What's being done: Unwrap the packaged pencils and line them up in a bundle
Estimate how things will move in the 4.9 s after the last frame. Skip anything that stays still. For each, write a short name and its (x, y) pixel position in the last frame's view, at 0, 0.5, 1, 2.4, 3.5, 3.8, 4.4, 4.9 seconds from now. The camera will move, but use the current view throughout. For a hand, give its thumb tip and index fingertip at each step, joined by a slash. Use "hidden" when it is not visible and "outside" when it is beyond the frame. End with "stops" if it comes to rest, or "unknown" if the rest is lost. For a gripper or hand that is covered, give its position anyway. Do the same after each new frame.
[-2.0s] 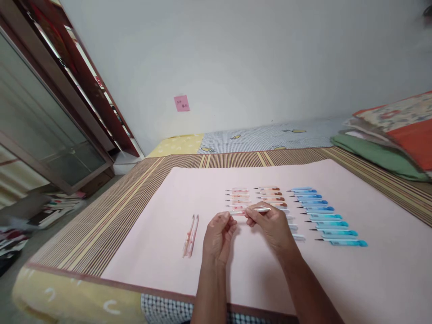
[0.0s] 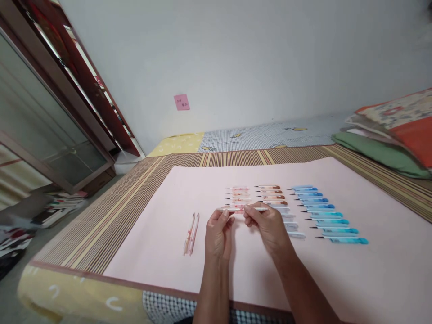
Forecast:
pink patterned pencil: (242, 210) (241, 209) (240, 209) (232, 221) (199, 236) stops
left hand: (229, 209)/(229, 209) (230, 208)/(232, 209) (228, 207)/(229, 208) (224, 209)/(224, 216) (149, 220)/(157, 217) (155, 218)/(158, 216) (167, 219)/(170, 217) (170, 222)/(170, 220)
right hand: (244, 205)/(246, 212) (244, 205)/(246, 212) (242, 205)/(245, 212) (235, 220)/(236, 223) (201, 239)/(202, 228) (202, 257)/(196, 239) (200, 257)/(197, 258) (198, 255)/(195, 257)

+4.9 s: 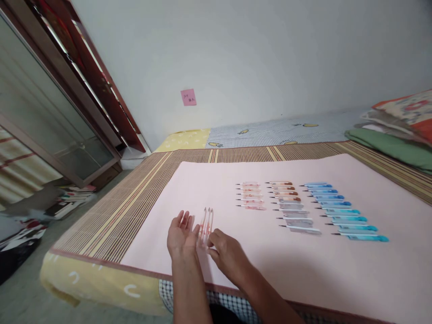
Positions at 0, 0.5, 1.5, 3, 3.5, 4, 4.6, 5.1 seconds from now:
pink patterned pencil barrel: (254, 207) (254, 207) (255, 211) (260, 217) stops
thin white pencil core: hidden hidden hidden (257, 209) (252, 211) (260, 193) (257, 198) (254, 200)
left hand: (183, 215)/(183, 213) (184, 215)/(185, 213) (215, 203)/(216, 200) (237, 202)/(238, 204) (227, 204)/(228, 204) (223, 203)/(224, 204) (226, 203)/(227, 204) (238, 204)/(237, 200)
right hand: (212, 248)/(209, 249) (210, 248)/(208, 249) (258, 207)/(250, 204) (259, 205)/(255, 203) (267, 215)/(265, 220) (275, 194)/(273, 194) (275, 194)/(273, 197) (270, 195)/(264, 195)

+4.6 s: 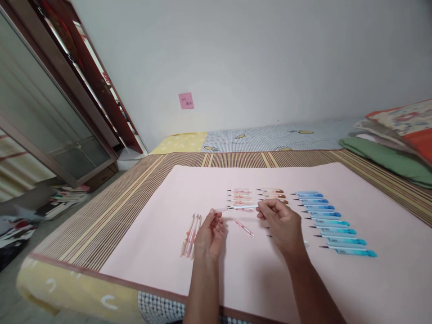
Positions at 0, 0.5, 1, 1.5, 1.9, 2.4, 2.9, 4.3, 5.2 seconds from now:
pink patterned pencil barrel: (244, 227) (244, 227) (244, 227) (244, 227) (244, 227) (243, 226) (251, 207) (246, 212) (245, 211)
thin white pencil core: (244, 207) (241, 209) (243, 209) (243, 209) (241, 209) (215, 205) (226, 207) hidden hidden
left hand: (214, 210)/(215, 212) (225, 212)/(225, 208) (229, 213)/(227, 207) (232, 213)/(228, 206) (230, 212)/(227, 206) (208, 211)/(210, 209) (214, 211)/(214, 211) (228, 215)/(223, 203) (231, 216)/(225, 203)
right hand: (261, 204)/(260, 207) (256, 205)/(251, 205) (257, 203)/(253, 208) (257, 203)/(253, 209) (256, 204)/(251, 208) (247, 230)/(246, 230) (253, 208)/(253, 205) (252, 212)/(250, 210) (251, 211)/(250, 212)

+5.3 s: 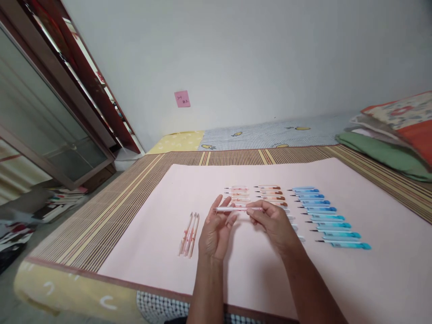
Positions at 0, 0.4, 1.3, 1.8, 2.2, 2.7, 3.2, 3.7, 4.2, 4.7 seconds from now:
pink patterned pencil barrel: (242, 209) (241, 210) (236, 214) (234, 217) (230, 236) (203, 239) (196, 237) (195, 237) hidden hidden
left hand: (226, 212)/(223, 200) (228, 212)/(223, 202) (231, 210)/(230, 209) (230, 210)/(228, 213) (196, 203)/(198, 204) (165, 214)/(163, 212) (164, 214)/(163, 212) (170, 212)/(169, 210) (196, 206)/(197, 204) (199, 206)/(200, 204)
right hand: (247, 209)/(247, 209) (247, 209)/(247, 210) (238, 214)/(238, 220) (233, 218)/(238, 226) (223, 231)/(227, 236) (200, 234)/(202, 228) (201, 249)/(199, 235) (203, 255)/(198, 246) (244, 206)/(238, 205) (244, 207)/(238, 207)

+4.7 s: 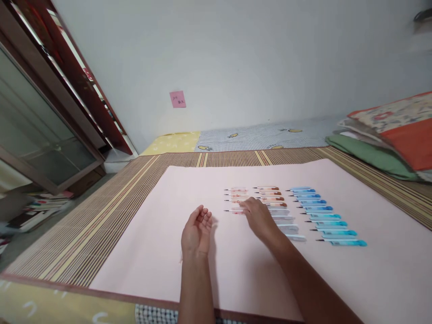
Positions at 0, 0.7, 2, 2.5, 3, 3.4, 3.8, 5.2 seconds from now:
pink patterned pencil barrel: (238, 212) (240, 222) (244, 225) stops
thin white pencil core: hidden (231, 222) (239, 217) (248, 196) (247, 197) (247, 197) (241, 200) (234, 206)
left hand: (200, 210)/(202, 207) (207, 211)/(208, 209) (217, 213)/(216, 209) (216, 212)/(217, 210) (217, 212)/(218, 210) (216, 212)/(216, 209) (220, 212)/(220, 209) (224, 211)/(221, 210)
right hand: (245, 208)/(239, 208) (250, 220)/(248, 224) (253, 217)/(250, 219) (265, 187)/(262, 190) (263, 187)/(260, 189) (263, 188)/(260, 190) (257, 192)/(252, 192) (246, 197)/(245, 206)

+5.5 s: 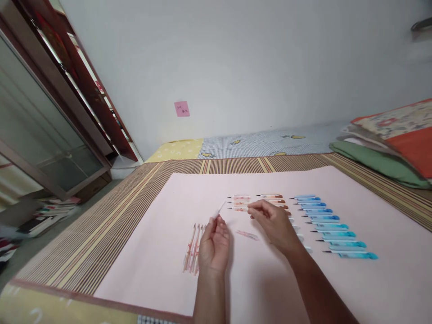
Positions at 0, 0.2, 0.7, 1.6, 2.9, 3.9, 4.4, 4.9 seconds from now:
pink patterned pencil barrel: (248, 235) (244, 233) (261, 205) (249, 213) (248, 211) (252, 210) stops
left hand: (214, 221)/(214, 217) (208, 220)/(209, 215) (215, 220)/(215, 218) (221, 219)/(222, 219) (232, 222)/(230, 213) (234, 220)/(235, 225) (234, 219)/(242, 228) (237, 220)/(239, 222)
right hand: (251, 211)/(248, 213) (254, 232)/(251, 235) (259, 204)/(259, 202) (255, 215)/(253, 209) (244, 209)/(252, 219) (244, 209)/(252, 219) (244, 208)/(252, 218) (247, 206)/(255, 218)

